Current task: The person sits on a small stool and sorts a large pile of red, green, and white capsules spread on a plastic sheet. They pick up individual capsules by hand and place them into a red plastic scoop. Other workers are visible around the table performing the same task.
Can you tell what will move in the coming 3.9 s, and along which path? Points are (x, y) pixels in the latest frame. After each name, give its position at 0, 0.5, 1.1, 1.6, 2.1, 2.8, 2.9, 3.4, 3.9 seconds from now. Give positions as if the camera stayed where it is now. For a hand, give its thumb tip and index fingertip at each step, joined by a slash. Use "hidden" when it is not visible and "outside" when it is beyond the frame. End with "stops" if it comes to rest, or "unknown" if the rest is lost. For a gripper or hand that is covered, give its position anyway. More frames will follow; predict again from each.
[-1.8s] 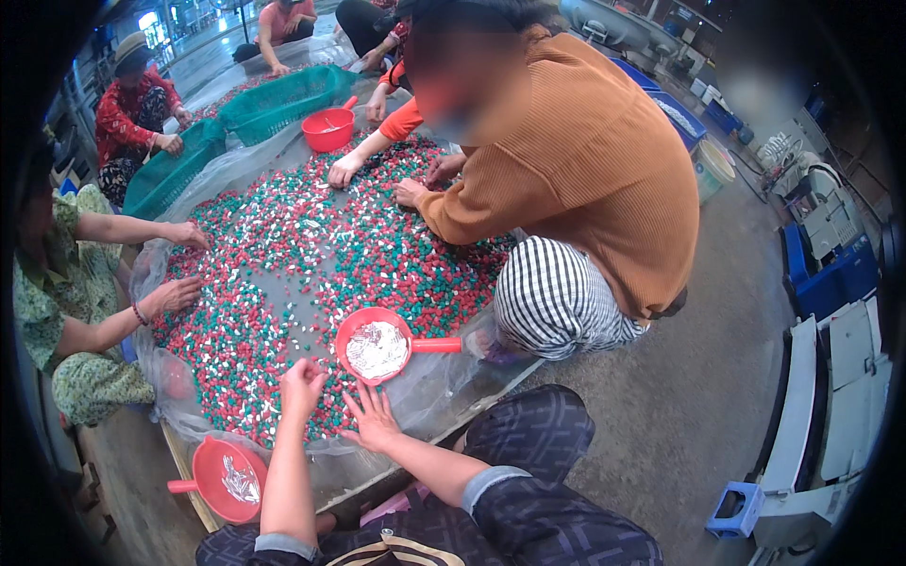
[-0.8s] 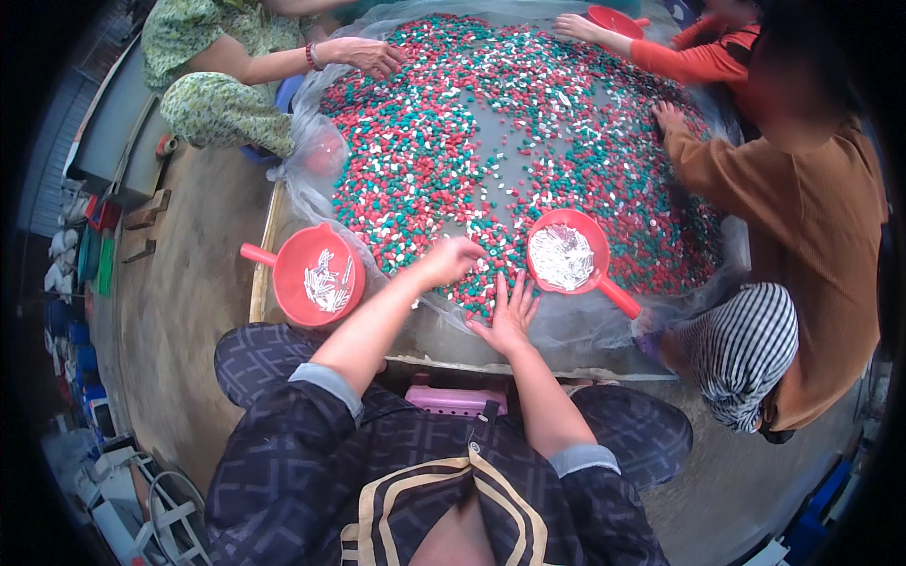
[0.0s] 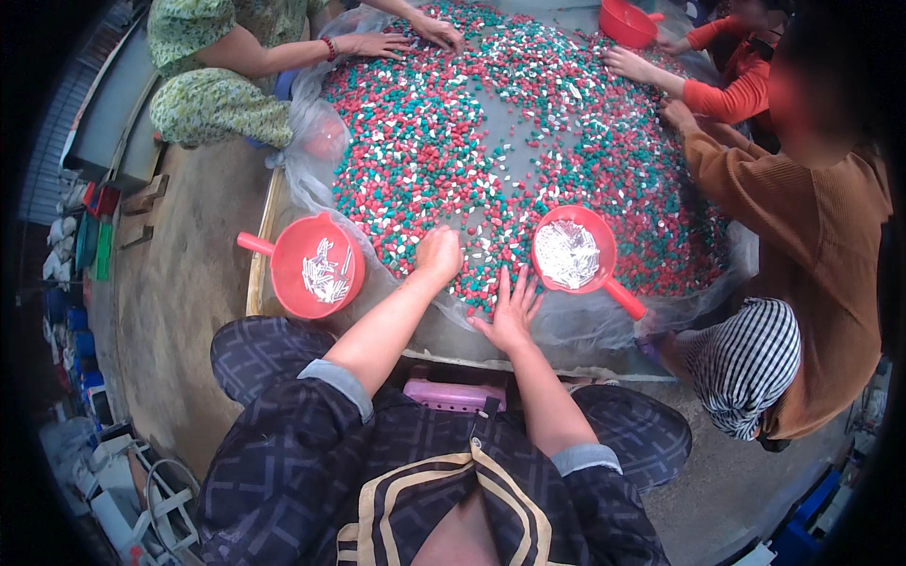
red plastic scoop with silver pieces: (573, 249) (573, 249) (573, 249) (573, 249) (573, 249) (496, 197) (469, 202) (563, 281) (664, 276)
left hand: (458, 249)/(452, 243) (506, 240)/(516, 231) (419, 195)/(439, 190) (412, 187)/(428, 179) (446, 182)/(449, 163) (461, 222)/(469, 204) (427, 221)/(436, 199) (504, 258)/(510, 240) (454, 212)/(462, 196)

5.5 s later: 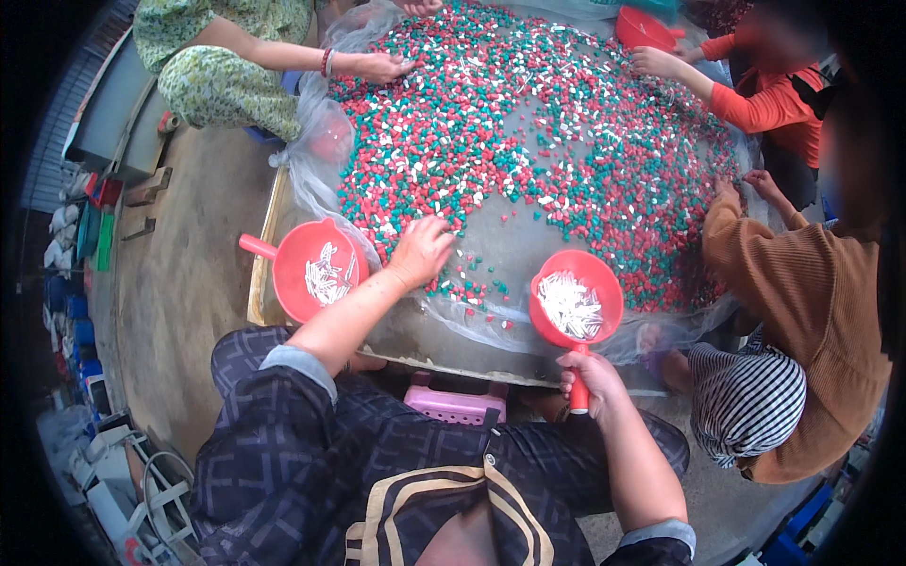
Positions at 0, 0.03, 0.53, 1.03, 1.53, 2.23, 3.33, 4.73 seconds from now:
left hand: (450, 251)/(452, 239) (457, 260)/(462, 244) (479, 283)/(490, 255) (479, 222)/(487, 203) (473, 136)/(477, 125) (524, 132)/(517, 118) (507, 216)/(509, 208) (479, 147)/(472, 139)
right hand: (560, 359)/(567, 358) (559, 359)/(566, 358) (566, 330)/(602, 310) (502, 260)/(533, 242) (494, 265)/(521, 238) (489, 269)/(508, 241) (494, 252)/(527, 233) unknown

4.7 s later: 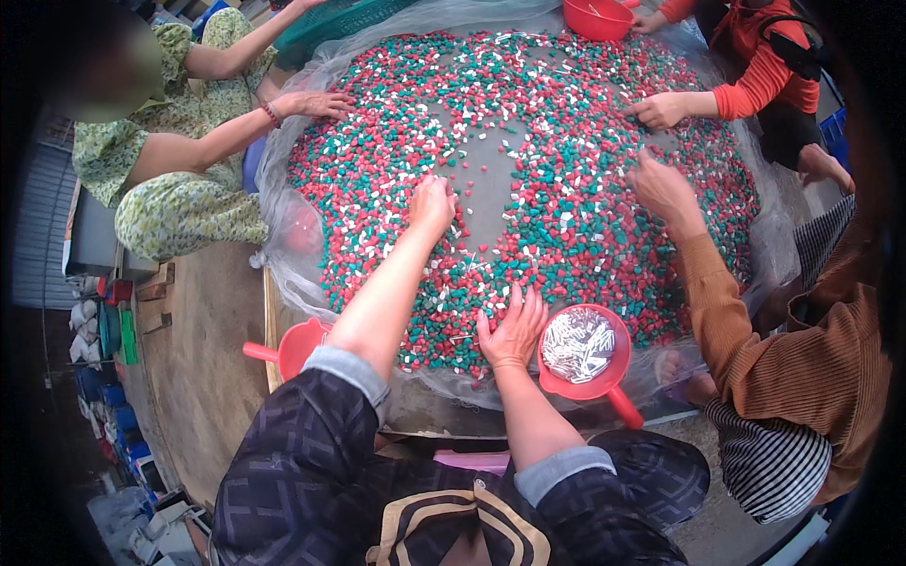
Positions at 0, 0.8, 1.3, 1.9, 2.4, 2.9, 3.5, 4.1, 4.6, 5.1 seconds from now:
left hand: (451, 199)/(442, 192) (474, 256)/(462, 239) (474, 258)/(461, 241) (443, 202)/(434, 197) (457, 210)/(450, 202) (467, 261)/(457, 254) (464, 327)/(451, 321) (535, 321)/(534, 296) (440, 240)/(449, 220) (462, 290)/(466, 270)

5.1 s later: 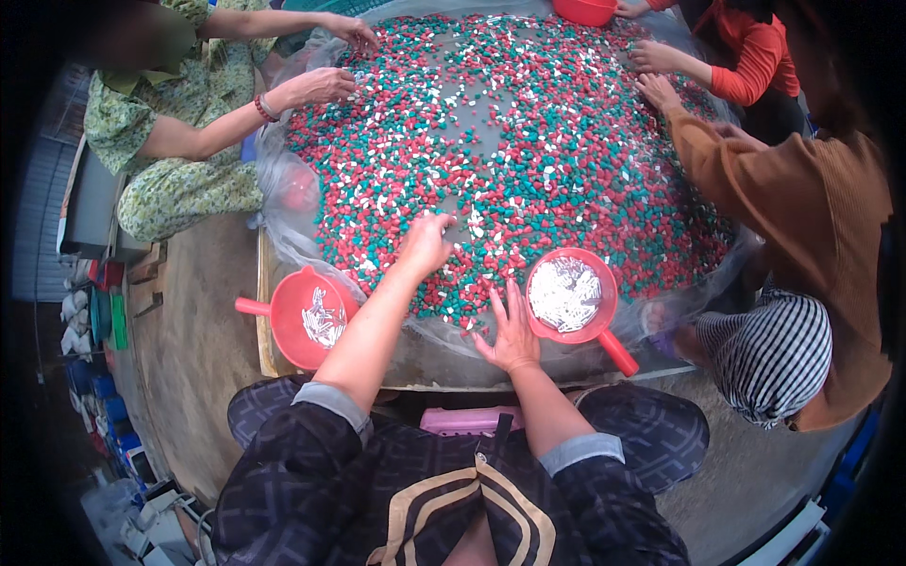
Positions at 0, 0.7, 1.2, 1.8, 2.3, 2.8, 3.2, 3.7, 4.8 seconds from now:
left hand: (452, 245)/(456, 225) (472, 213)/(468, 203) (457, 214)/(458, 208) (442, 206)/(443, 206) (460, 242)/(462, 232) (454, 239)/(447, 231) (422, 208)/(432, 212) (449, 217)/(435, 219) (460, 269)/(482, 266)

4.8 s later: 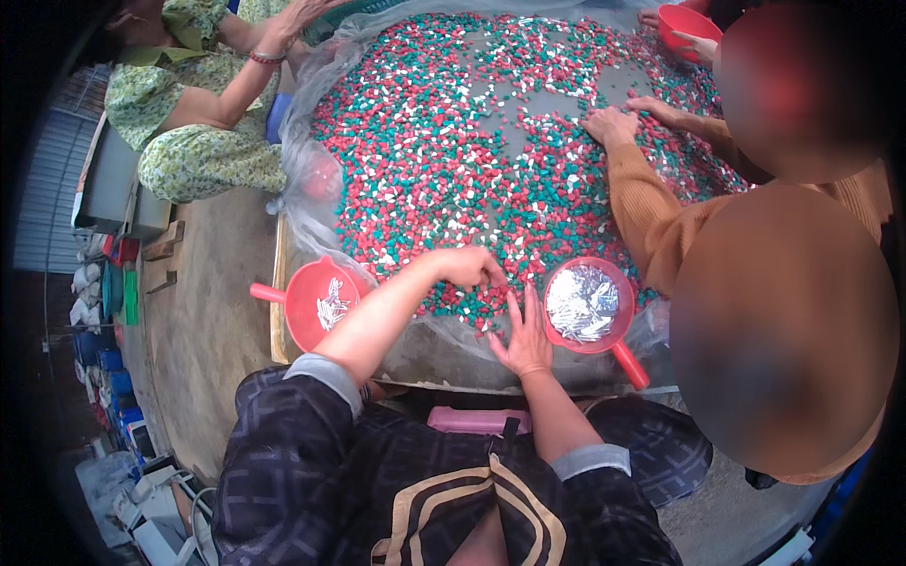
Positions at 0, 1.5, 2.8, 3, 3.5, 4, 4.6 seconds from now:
left hand: (476, 268)/(499, 267) (470, 184)/(470, 165) (463, 226)/(458, 220) (513, 247)/(511, 240) (476, 260)/(472, 267) (475, 247)/(481, 240) (426, 181)/(430, 167)

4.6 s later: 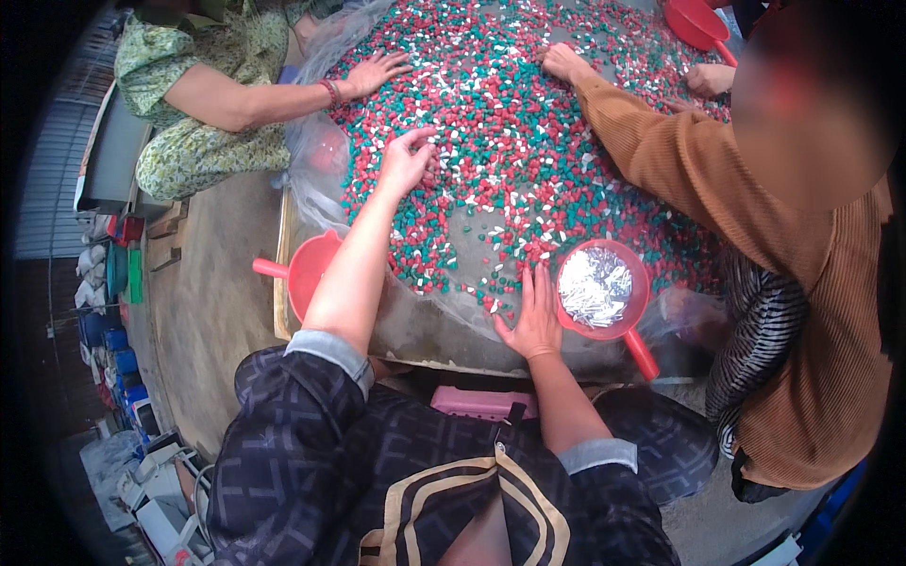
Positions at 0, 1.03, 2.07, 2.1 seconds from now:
left hand: (438, 156)/(443, 140) (577, 181)/(601, 165) (570, 158)/(565, 145) (571, 158)/(566, 145)

